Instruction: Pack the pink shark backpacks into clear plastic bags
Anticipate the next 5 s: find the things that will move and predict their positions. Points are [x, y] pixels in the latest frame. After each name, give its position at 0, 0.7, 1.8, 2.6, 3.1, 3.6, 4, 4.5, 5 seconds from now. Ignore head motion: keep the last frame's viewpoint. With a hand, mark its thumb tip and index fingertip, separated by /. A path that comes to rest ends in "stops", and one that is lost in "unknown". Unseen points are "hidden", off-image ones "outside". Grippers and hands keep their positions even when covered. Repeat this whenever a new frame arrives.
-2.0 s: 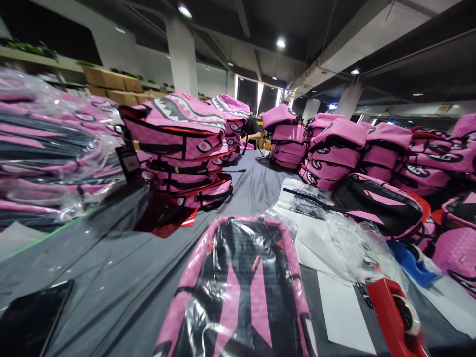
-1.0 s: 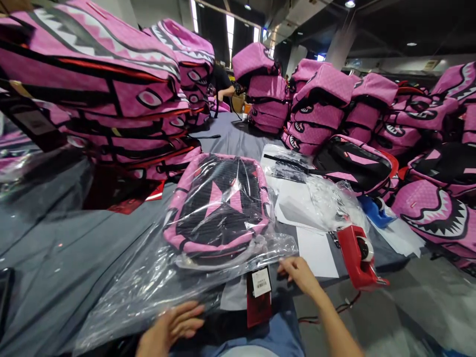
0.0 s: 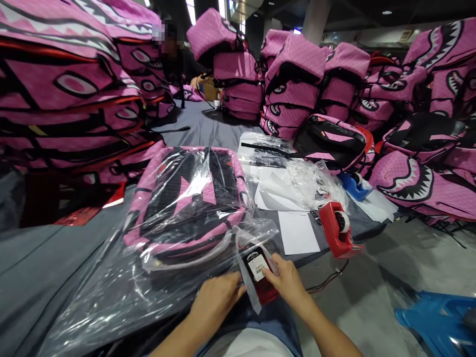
pink backpack in clear plastic bag: [190, 203] [192, 197] [197, 201] [194, 207] stops
left hand: [246, 285]/[247, 285] [249, 290]/[264, 288] [238, 308]/[251, 296] unknown
right hand: [264, 269]/[266, 269] [261, 254]/[256, 241] [284, 255]/[285, 253] [292, 256]/[292, 259] [282, 239]/[284, 237] [290, 258]/[285, 258] [281, 228]/[279, 232] [284, 226]/[283, 229] [283, 224]/[280, 229]

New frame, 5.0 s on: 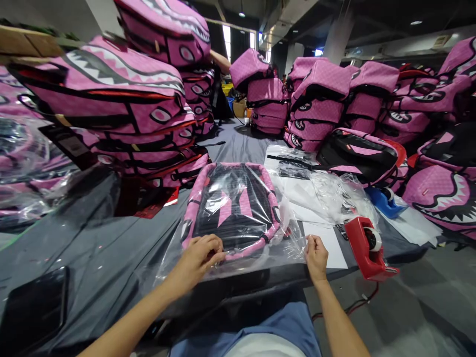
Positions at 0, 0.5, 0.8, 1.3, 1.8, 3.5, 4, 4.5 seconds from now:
left hand: [227, 252]/[219, 260] [228, 251]/[217, 259] [228, 250]/[219, 259] [229, 248]/[220, 258] [229, 246]/[224, 256] [194, 251]/[194, 258] [196, 248]/[199, 255] [197, 247]/[200, 254]
right hand: [308, 234]/[305, 239] [372, 249]/[376, 254] [386, 258]/[387, 264] [391, 274]/[399, 289] [251, 264]/[263, 261] unknown

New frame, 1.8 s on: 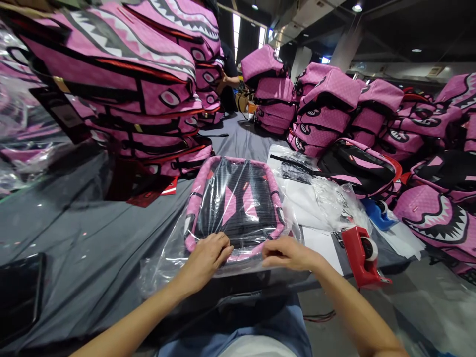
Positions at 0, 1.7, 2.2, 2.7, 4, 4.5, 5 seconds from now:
pink backpack in clear plastic bag: [237, 208] [238, 208] [237, 208] [234, 208] [242, 205] [262, 186] hidden
pink shark backpack: [112, 60] [112, 60] [112, 60] [112, 60] [112, 60] [112, 60] [10, 147]
left hand: [233, 245]/[227, 255] [196, 248]/[194, 255] [199, 245]/[200, 252] [200, 244]/[200, 251] [205, 212]/[204, 204] [227, 247]/[224, 207] outside

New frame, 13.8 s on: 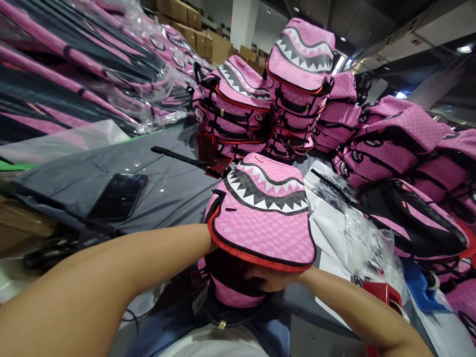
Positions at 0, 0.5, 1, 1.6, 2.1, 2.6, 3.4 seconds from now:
pink shark backpack: hidden hidden [261, 231] [264, 228] [261, 227] [250, 221] [255, 216]

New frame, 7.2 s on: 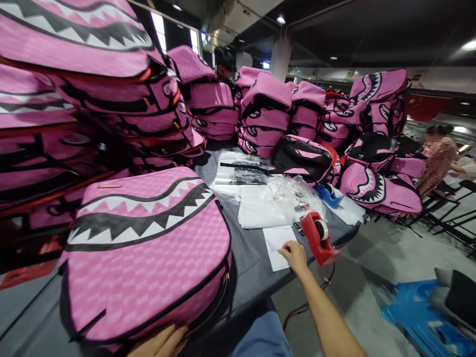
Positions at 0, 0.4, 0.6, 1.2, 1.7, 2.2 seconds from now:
white tissue paper sheet: [280, 246] [279, 247] [265, 259] [198, 339] [184, 338] [219, 316]
right hand: [281, 250]/[283, 253] [280, 242]/[282, 246] [265, 266]/[267, 275] [209, 324]/[215, 322] [199, 320]/[188, 323] [237, 278]/[244, 281]

